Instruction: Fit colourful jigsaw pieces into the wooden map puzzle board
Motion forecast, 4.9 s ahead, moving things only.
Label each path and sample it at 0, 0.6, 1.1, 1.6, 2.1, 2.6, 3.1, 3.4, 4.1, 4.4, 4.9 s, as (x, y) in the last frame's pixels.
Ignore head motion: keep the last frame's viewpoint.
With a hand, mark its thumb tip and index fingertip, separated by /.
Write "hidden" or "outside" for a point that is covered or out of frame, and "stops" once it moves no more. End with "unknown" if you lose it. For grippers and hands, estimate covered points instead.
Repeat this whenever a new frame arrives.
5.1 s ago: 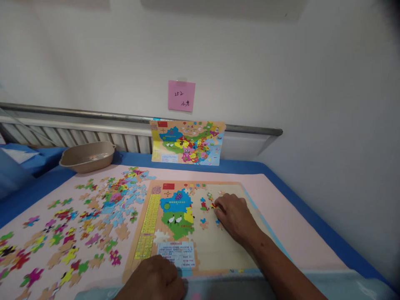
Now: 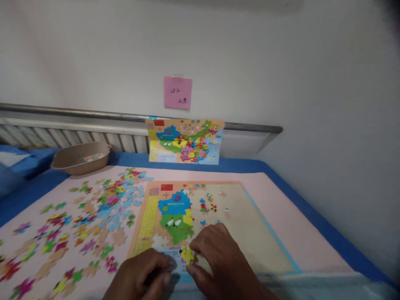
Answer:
yellow jigsaw piece: (187, 255) (167, 260) (162, 261) (163, 260) (163, 266) (164, 267) (164, 268) (165, 267) (163, 262) stops
red, yellow and black jigsaw piece: (213, 208) hidden hidden (215, 206) (164, 252) (165, 257) (167, 257) (166, 257) (166, 248) (168, 245) (166, 249)
left hand: (167, 270)/(169, 275) (162, 258)/(158, 268) (163, 251)/(158, 262) (160, 253)/(157, 264) (161, 260)/(162, 261) (162, 262)/(160, 266) (162, 262)/(160, 264) (163, 263)/(159, 264) (160, 254)/(157, 258) (159, 251)/(157, 257) (162, 257)/(159, 257)
right hand: (195, 257)/(193, 250) (200, 215)/(198, 220) unknown

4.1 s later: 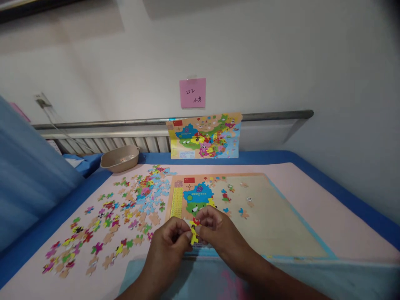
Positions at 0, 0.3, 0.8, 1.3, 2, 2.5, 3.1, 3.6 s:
left hand: (191, 231)/(189, 235) (189, 228)/(188, 234) (192, 233)/(189, 234) (197, 237)/(192, 237) (196, 233)/(191, 230) (194, 232)/(188, 236) (193, 233)/(187, 236) (191, 228)/(184, 233)
right hand: (194, 227)/(197, 221) (197, 226)/(199, 219) (198, 226)/(199, 223) (197, 228)/(198, 224) (197, 224)/(199, 224) (197, 222)/(201, 221) (195, 222)/(201, 222) (199, 219)/(202, 219)

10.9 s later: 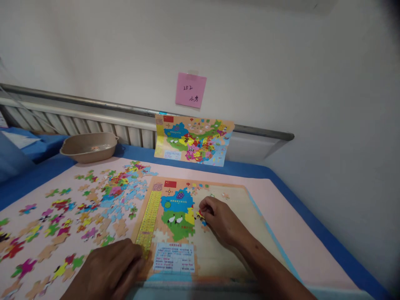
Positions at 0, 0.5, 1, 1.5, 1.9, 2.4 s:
red, yellow and black jigsaw piece: (201, 216) (200, 216) (206, 208) (202, 210) (219, 194) (214, 209)
right hand: (205, 212)/(202, 212) (207, 214)/(201, 216) (210, 203)/(205, 202) (203, 204)/(199, 202) (215, 193)/(214, 190) (219, 205)/(215, 206)

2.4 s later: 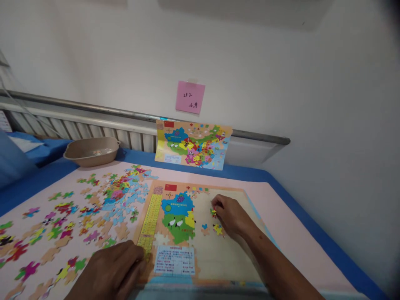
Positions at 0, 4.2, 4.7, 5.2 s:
red, yellow and black jigsaw piece: (214, 212) (204, 214) stops
yellow and magenta jigsaw piece: (66, 268) (53, 271) (46, 269) (55, 280)
left hand: (142, 261)/(141, 267) (50, 275)/(54, 280) (44, 273)/(47, 280) (63, 276)/(66, 277)

